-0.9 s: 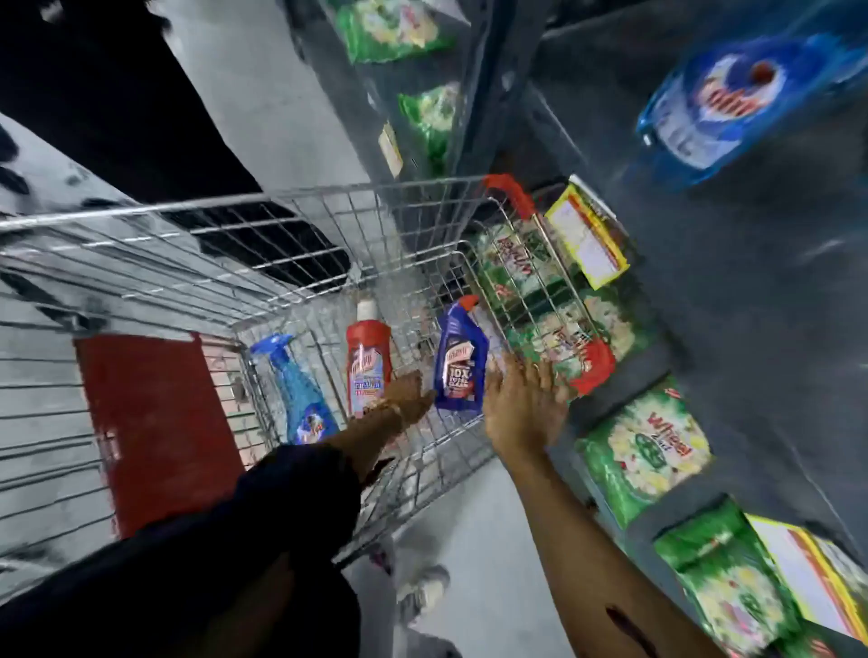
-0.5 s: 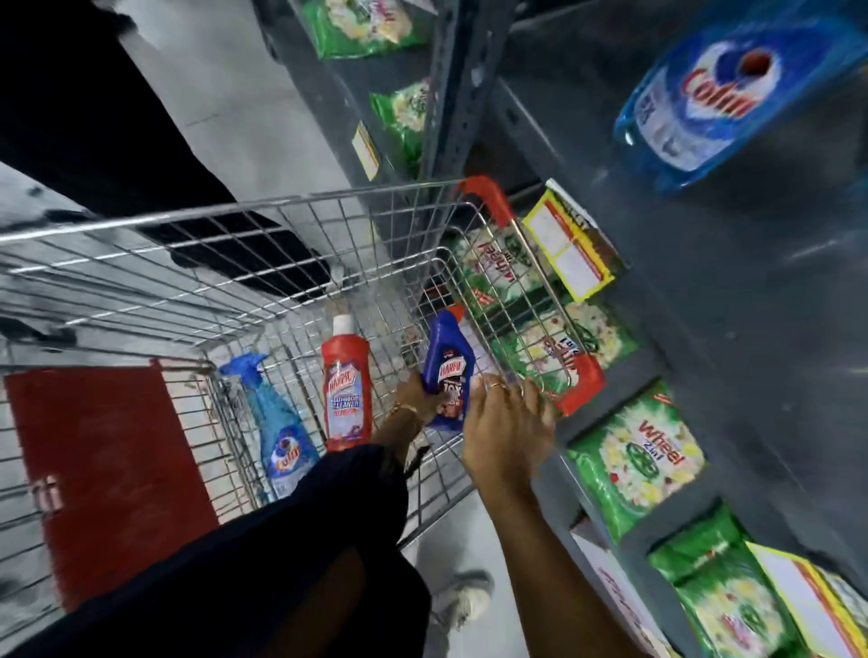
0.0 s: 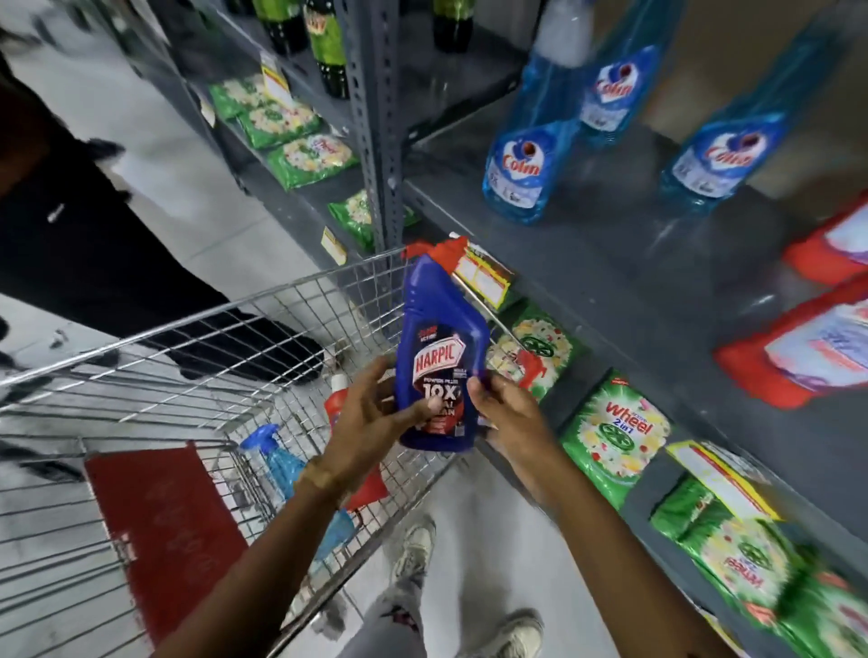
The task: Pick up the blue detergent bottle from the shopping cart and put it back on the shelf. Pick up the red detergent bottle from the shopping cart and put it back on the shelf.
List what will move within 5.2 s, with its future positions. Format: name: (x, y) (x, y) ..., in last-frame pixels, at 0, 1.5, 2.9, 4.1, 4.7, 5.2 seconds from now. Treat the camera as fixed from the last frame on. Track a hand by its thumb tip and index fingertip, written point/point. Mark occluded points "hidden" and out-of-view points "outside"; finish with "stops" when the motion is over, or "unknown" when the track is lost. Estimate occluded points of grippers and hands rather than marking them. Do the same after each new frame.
blue Harpic detergent bottle: (441, 355) outside hidden hidden outside outside
red Harpic detergent bottle: (349, 437) hidden (350, 437) (522, 410) outside outside
left hand: (436, 402)/(418, 361) outside (347, 455)/(332, 459) (496, 465)/(501, 406) (858, 583)/outside outside
right hand: (466, 381)/(455, 372) outside (401, 419)/(401, 419) (540, 448)/(520, 432) outside outside

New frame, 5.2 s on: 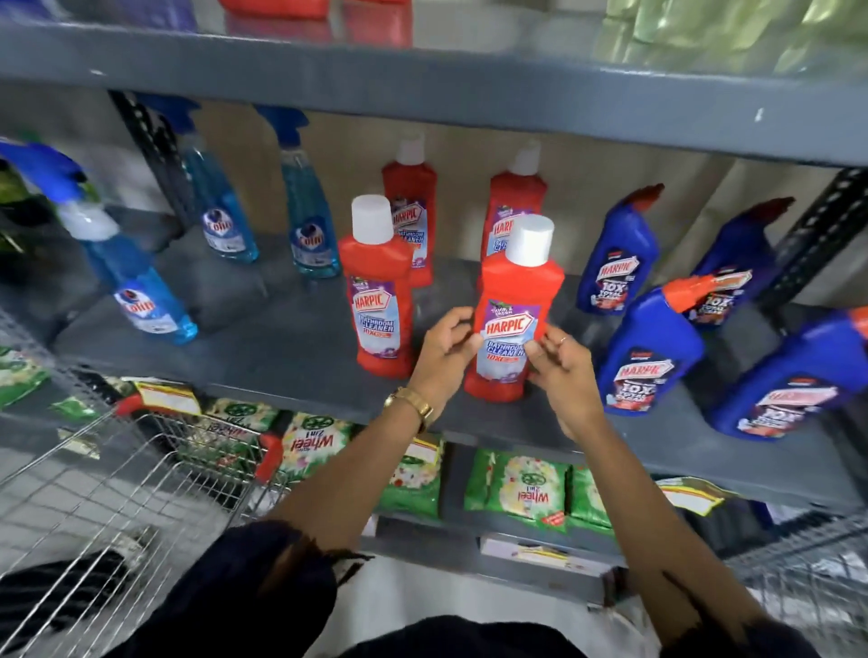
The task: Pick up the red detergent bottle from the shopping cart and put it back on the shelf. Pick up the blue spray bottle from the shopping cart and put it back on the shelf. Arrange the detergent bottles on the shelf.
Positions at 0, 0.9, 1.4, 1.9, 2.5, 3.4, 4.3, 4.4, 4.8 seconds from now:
red Harpic detergent bottle: (510, 319) (545, 327) stops
blue Colin spray bottle: outside outside outside outside (27, 534) (239, 291) (257, 277) (259, 278) (251, 280)
left hand: (479, 343)/(481, 326) (192, 507)/(208, 498) outside outside (29, 600)/(45, 564) (219, 331)/(222, 300) (308, 341)/(220, 307) (304, 344)/(222, 307) (316, 367)/(247, 328)
right hand: (525, 346)/(523, 327) (243, 489)/(237, 487) (99, 652)/(92, 621) outside/(98, 641) (74, 545)/(69, 543) (268, 331)/(264, 317) (438, 380)/(493, 375) (452, 380)/(529, 377) (458, 366)/(518, 358)

